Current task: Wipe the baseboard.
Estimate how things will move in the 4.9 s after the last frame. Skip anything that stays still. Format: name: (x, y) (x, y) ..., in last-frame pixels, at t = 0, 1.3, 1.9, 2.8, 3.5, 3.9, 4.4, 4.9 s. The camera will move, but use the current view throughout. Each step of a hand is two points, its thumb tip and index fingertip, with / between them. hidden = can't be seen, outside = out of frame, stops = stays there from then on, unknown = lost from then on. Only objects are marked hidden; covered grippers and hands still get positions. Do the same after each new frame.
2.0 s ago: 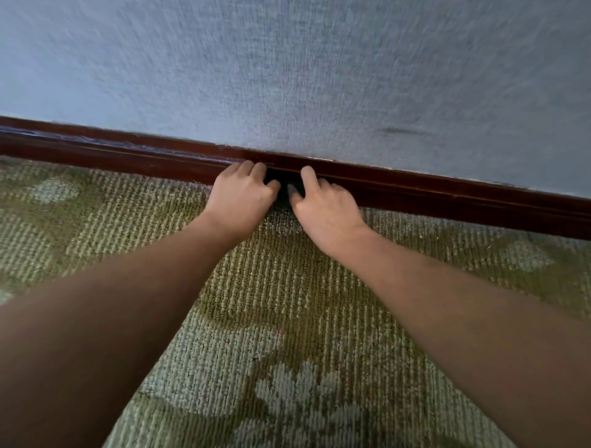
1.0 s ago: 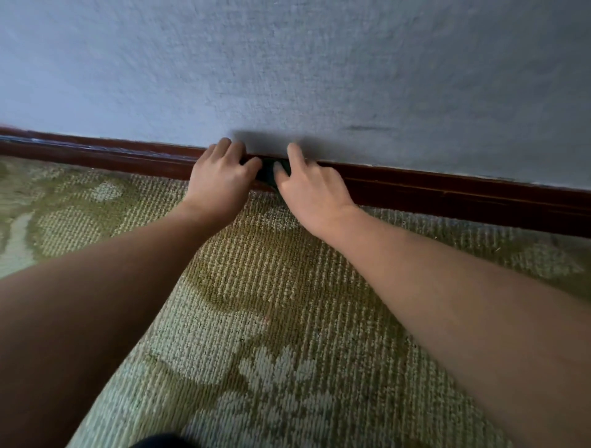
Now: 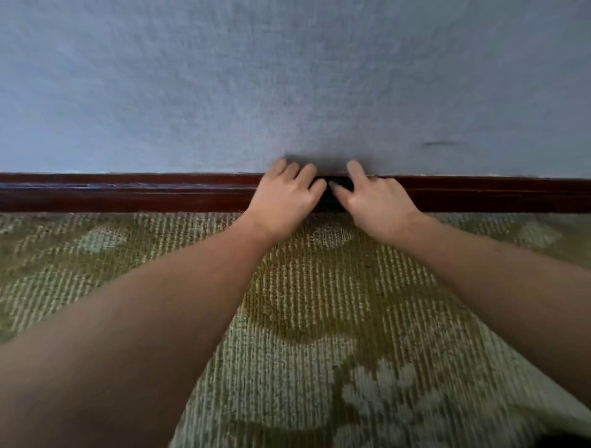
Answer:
dark green cloth: (331, 196) (307, 211) (305, 197) (292, 214) (277, 209) (274, 193) (277, 193) (260, 204)
left hand: (301, 195)/(303, 194) (265, 242)/(281, 220) (260, 214)/(274, 203) (253, 231)/(264, 219) (242, 205)/(256, 184) (233, 201)/(241, 184) (252, 198)/(253, 201) (225, 214)/(237, 204)
right hand: (348, 193)/(334, 175) (327, 223)/(309, 202) (328, 213)/(308, 184) (315, 221)/(296, 202) (309, 212)/(275, 189) unknown

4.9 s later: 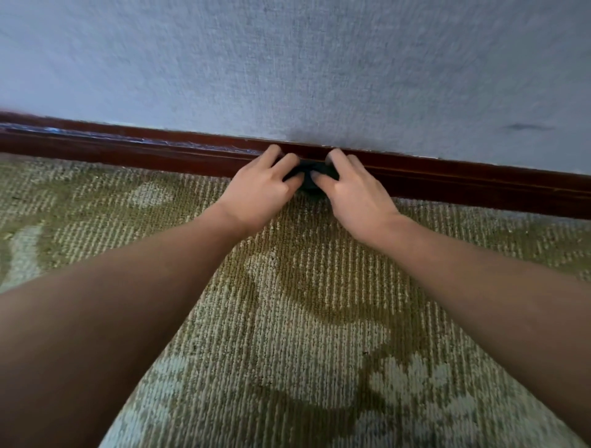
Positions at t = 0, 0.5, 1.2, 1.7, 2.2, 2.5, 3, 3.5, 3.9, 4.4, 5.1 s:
dark green cloth: (309, 177) (314, 164) (291, 196) (305, 164) (288, 163) (264, 178) (314, 162) (319, 165) (294, 163) (263, 185) (264, 186)
left hand: (272, 183)/(285, 174) (277, 167)/(289, 160) (256, 202)/(278, 185) (271, 164)/(283, 156) (259, 167)/(266, 164) (234, 185)/(249, 174) (276, 159)/(289, 150) (276, 169)/(294, 157) (264, 163)/(275, 156) (217, 194)/(239, 181) (218, 187)/(242, 166)
right hand: (323, 186)/(312, 166) (325, 164)/(324, 148) (295, 197)/(296, 185) (317, 164)/(316, 149) (294, 166)/(301, 159) (272, 178)/(278, 170) (319, 157)/(326, 141) (336, 178)/(318, 150) (315, 175)/(298, 148) (283, 196)/(269, 179) (287, 193)/(268, 172)

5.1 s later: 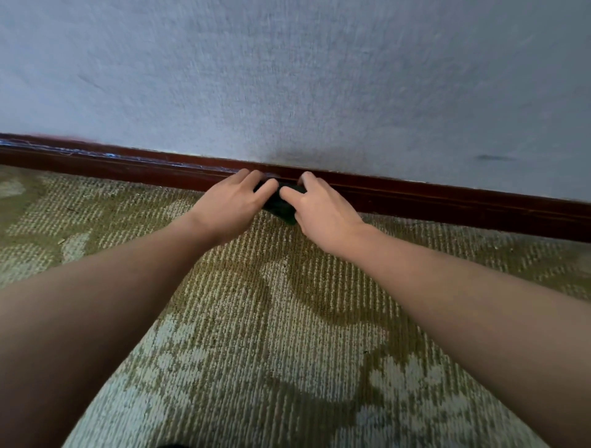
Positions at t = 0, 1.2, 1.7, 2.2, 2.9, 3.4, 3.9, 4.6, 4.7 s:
dark green cloth: (281, 201) (274, 207) (264, 193) (265, 196) (272, 179) (271, 181) (267, 181) (247, 194) (247, 199)
left hand: (243, 202)/(263, 186) (237, 216)/(255, 198) (219, 203)/(237, 188) (230, 194)/(244, 182) (231, 187)/(243, 176) (241, 181)/(253, 173) (234, 182)/(253, 167) (219, 190)/(236, 181) (218, 197)/(236, 187)
right hand: (300, 208)/(284, 190) (294, 216)/(278, 193) (281, 208)/(272, 189) (280, 207)/(275, 192) (292, 189)/(285, 169) (290, 197)/(283, 178) (291, 199)/(280, 171) (264, 204)/(260, 188) (265, 210)/(261, 194)

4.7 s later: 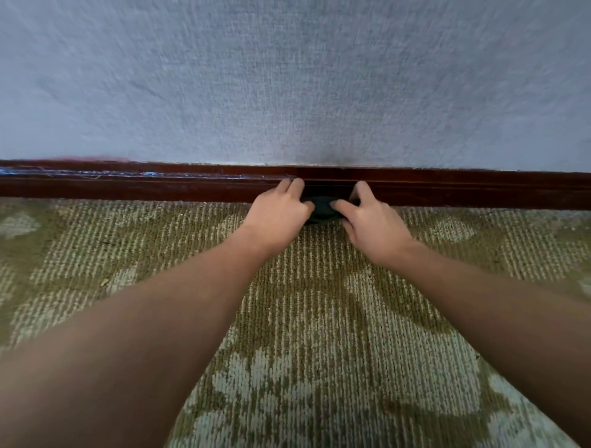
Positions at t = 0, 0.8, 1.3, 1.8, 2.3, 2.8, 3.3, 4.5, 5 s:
dark green cloth: (322, 209) (320, 201) (299, 199) (290, 186) (289, 183) (292, 180) (292, 183) (287, 179) (285, 187)
left hand: (292, 210)/(307, 196) (287, 204)/(302, 190) (268, 204)/(282, 187) (256, 194)/(271, 171) (254, 185)/(271, 167) (258, 184)/(274, 165) (261, 185)/(272, 172) (255, 191)/(273, 162) (255, 187)/(271, 171)
right hand: (345, 218)/(335, 201) (347, 211)/(332, 194) (333, 209)/(314, 193) (326, 195)/(307, 177) (325, 188)/(307, 173) (324, 187)/(308, 171) (321, 192)/(305, 177) (323, 193)/(296, 157) (318, 202)/(293, 169)

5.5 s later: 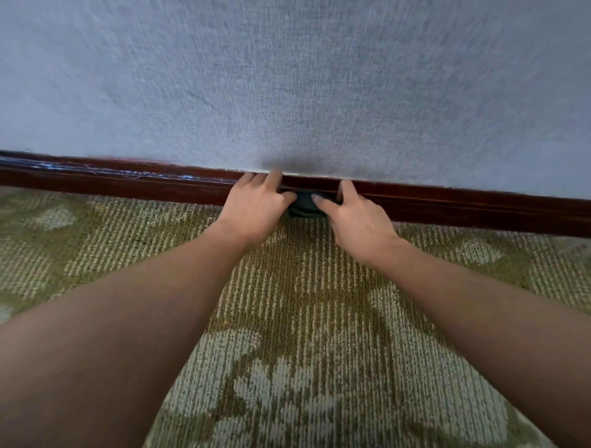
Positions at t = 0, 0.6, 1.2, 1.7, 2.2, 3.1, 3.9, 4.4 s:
dark green cloth: (305, 205) (302, 197) (305, 222) (300, 207) (297, 214) (289, 195) (282, 191) (281, 211)
left hand: (280, 201)/(294, 185) (274, 195)/(287, 182) (273, 225)/(291, 209) (269, 204)/(284, 191) (269, 213)/(283, 201) (257, 193)/(275, 175) (253, 188)/(263, 178) (252, 204)/(268, 195)
right hand: (337, 218)/(314, 185) (331, 209)/(310, 178) (331, 229)/(310, 203) (329, 213)/(309, 191) (327, 224)/(307, 203) (324, 204)/(301, 182) (315, 208)/(292, 180) (317, 223)/(291, 197)

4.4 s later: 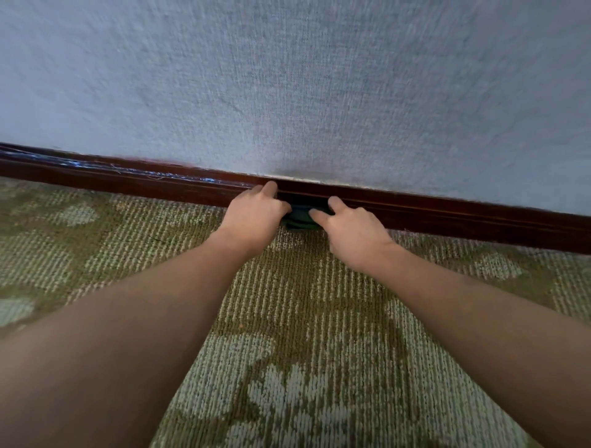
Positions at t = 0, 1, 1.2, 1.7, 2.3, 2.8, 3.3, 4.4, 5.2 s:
dark green cloth: (301, 217) (300, 199) (292, 194) (289, 202) (291, 219) (308, 219) (283, 211) (266, 194) (262, 193)
left hand: (272, 209)/(288, 201) (269, 196)/(286, 180) (262, 192)/(274, 177) (261, 201)/(275, 190) (263, 217)/(278, 202) (268, 234)/(284, 224) (261, 202)/(257, 210) (214, 221)/(235, 195) (234, 194)/(253, 167)
right hand: (336, 231)/(311, 204) (335, 213)/(312, 185) (327, 209)/(305, 182) (326, 217)/(300, 191) (329, 233)/(301, 203) (342, 222)/(319, 202) (302, 220)/(291, 199) (296, 206)/(276, 177) (285, 198)/(268, 172)

